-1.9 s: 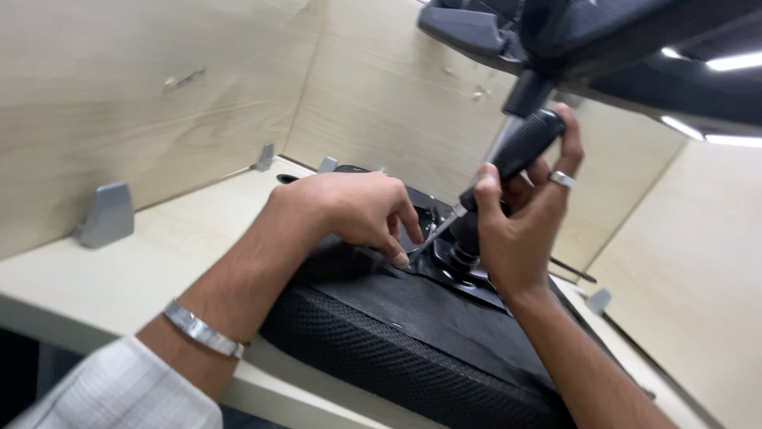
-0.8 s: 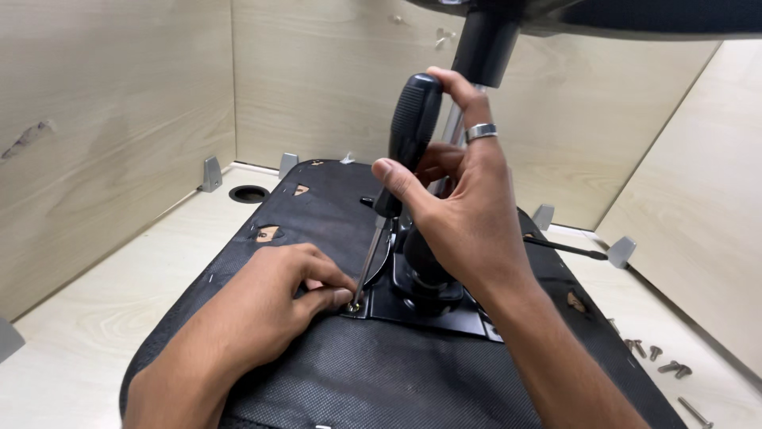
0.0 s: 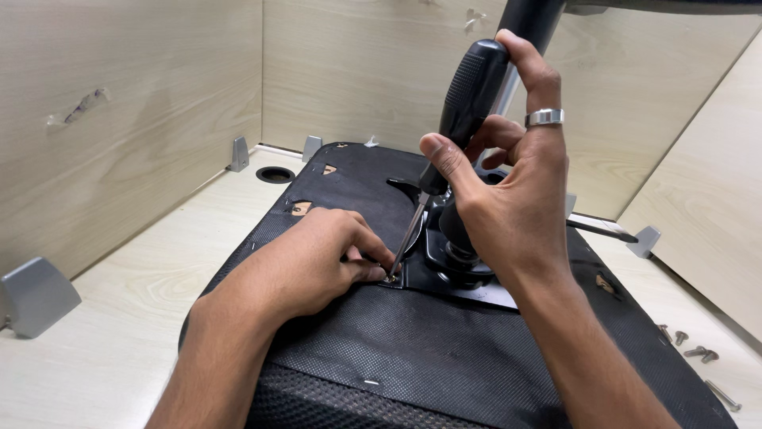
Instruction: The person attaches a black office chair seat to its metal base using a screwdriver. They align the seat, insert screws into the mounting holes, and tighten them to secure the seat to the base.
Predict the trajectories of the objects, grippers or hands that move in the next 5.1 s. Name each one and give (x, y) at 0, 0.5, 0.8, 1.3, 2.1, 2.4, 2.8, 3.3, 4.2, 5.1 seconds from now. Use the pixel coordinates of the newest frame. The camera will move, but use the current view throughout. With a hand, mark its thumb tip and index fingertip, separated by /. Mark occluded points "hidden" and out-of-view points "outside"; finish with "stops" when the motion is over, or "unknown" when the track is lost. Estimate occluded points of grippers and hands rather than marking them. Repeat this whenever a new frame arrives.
black-handled screwdriver: (448, 150) (456, 143) (458, 146) (459, 157) (468, 173) (470, 172) (471, 172) (465, 174) (440, 180) (440, 176)
small metal screw: (391, 279) (393, 279) (395, 284) (395, 288) (395, 300) (395, 302) (395, 303) (401, 295) (395, 295) (391, 290)
left hand: (381, 269)/(395, 264) (389, 281)/(396, 268) (391, 293)/(393, 273) (387, 297)/(398, 273) (378, 296)/(397, 283) (380, 299)/(399, 285) (378, 297)/(400, 283) (400, 299)/(403, 279) (401, 305)/(398, 290) (399, 300)/(398, 282)
right hand: (420, 140)/(504, 32) (435, 136)/(522, 36) (437, 142)/(525, 30) (442, 153)/(535, 32) (456, 166)/(555, 44) (461, 163)/(558, 45) (462, 160)/(558, 45) (450, 166)/(551, 40) (430, 172)/(535, 35) (416, 152)/(506, 43)

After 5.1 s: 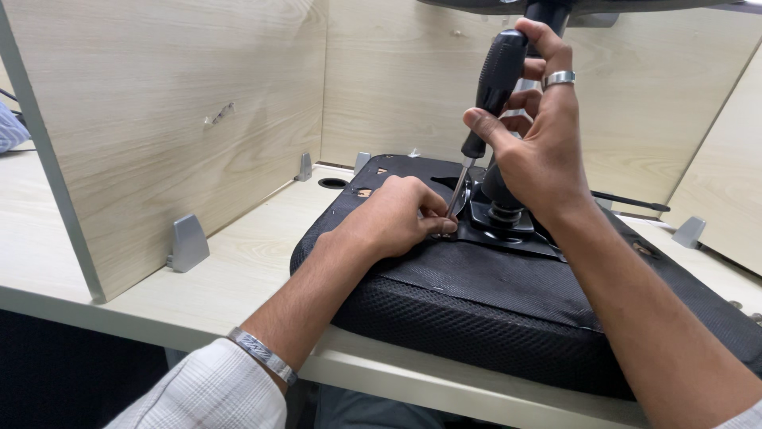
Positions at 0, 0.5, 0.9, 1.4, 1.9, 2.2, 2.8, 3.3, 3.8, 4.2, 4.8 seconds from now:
black-handled screwdriver: (482, 125) (478, 125) (486, 126) (488, 127) (490, 111) (508, 105) (506, 107) (502, 115) (496, 126) (497, 127) (504, 125)
left hand: (454, 231)/(451, 224) (456, 230)/(449, 227) (455, 229)/(454, 223) (453, 235)/(454, 232) (458, 236)/(445, 233) (458, 234)/(440, 236) (442, 237)/(441, 230) (444, 242)/(437, 230) (444, 232)/(436, 234) (450, 243)/(435, 239) (456, 224)/(433, 232)
right hand: (464, 113)/(521, 32) (457, 129)/(518, 28) (468, 133)/(543, 30) (476, 133)/(551, 33) (478, 119)/(541, 30) (499, 109)/(569, 35) (497, 107)/(567, 37) (493, 115)/(564, 40) (490, 127)/(539, 44) (491, 129)/(537, 48) (500, 125)/(551, 45)

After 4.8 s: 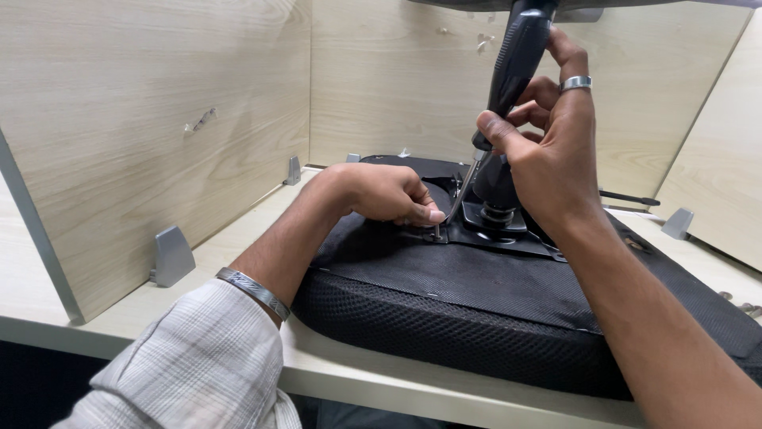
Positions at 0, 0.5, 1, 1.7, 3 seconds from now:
black-handled screwdriver: (492, 119) (512, 117) (607, 102) outside outside
small metal screw: (437, 229) (443, 223) (512, 218) (751, 275) (741, 284)
left hand: (447, 222)/(424, 230) (436, 223)/(436, 218) (500, 228)/(514, 209) (750, 268)/outside outside
right hand: (487, 119)/(537, 37) (509, 113)/(566, 35) (596, 100)/outside outside outside

